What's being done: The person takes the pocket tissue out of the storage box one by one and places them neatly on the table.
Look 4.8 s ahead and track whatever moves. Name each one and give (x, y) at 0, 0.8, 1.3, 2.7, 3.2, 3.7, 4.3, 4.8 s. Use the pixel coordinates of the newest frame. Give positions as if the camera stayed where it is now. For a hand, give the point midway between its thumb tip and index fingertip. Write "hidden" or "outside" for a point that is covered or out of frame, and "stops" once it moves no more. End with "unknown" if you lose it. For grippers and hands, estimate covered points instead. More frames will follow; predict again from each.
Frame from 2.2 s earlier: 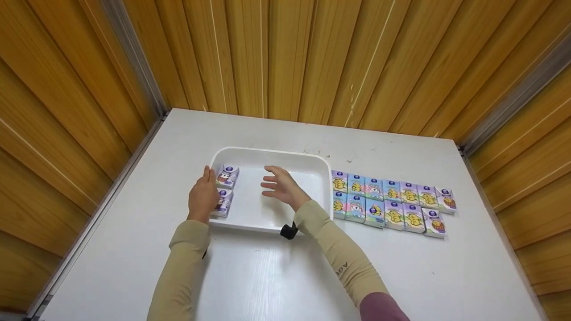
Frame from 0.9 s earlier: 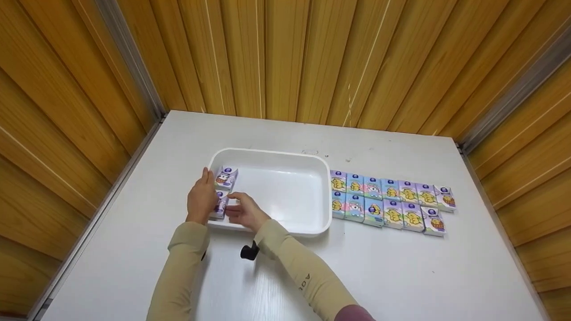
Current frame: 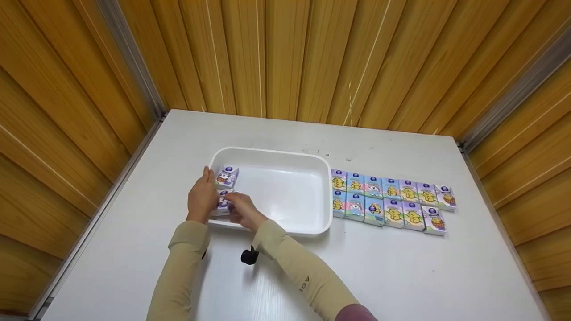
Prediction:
purple pocket tissue pack with white cartoon character: (222, 202) (241, 194) (254, 186) (362, 174) (430, 187) (461, 209) (454, 223) (453, 222)
right hand: (228, 201) (252, 199) (266, 190) (377, 175) (447, 190) (476, 213) (470, 226) (467, 225)

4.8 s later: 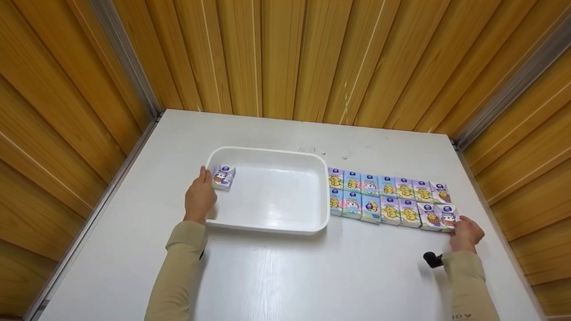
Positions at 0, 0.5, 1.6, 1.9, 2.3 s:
right hand: (462, 221) (464, 215) (412, 163) (385, 158) (352, 151)

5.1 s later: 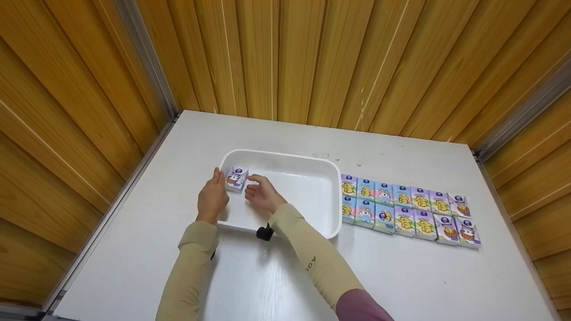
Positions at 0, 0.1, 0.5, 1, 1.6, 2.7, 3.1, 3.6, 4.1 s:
purple pocket tissue pack with white cartoon character: (236, 179) (236, 179) (236, 179) (236, 178) (235, 179) (236, 179) (238, 179) (240, 183) (249, 187)
right hand: (254, 181) (254, 180) (250, 182) (248, 181) (249, 179) (249, 178) (240, 185) (246, 190) (259, 188)

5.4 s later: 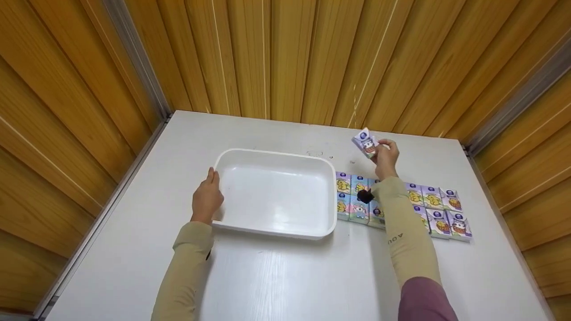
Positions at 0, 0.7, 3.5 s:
purple pocket tissue pack with white cartoon character: (367, 143) (441, 179) (476, 226)
right hand: (382, 148) (460, 187) unknown

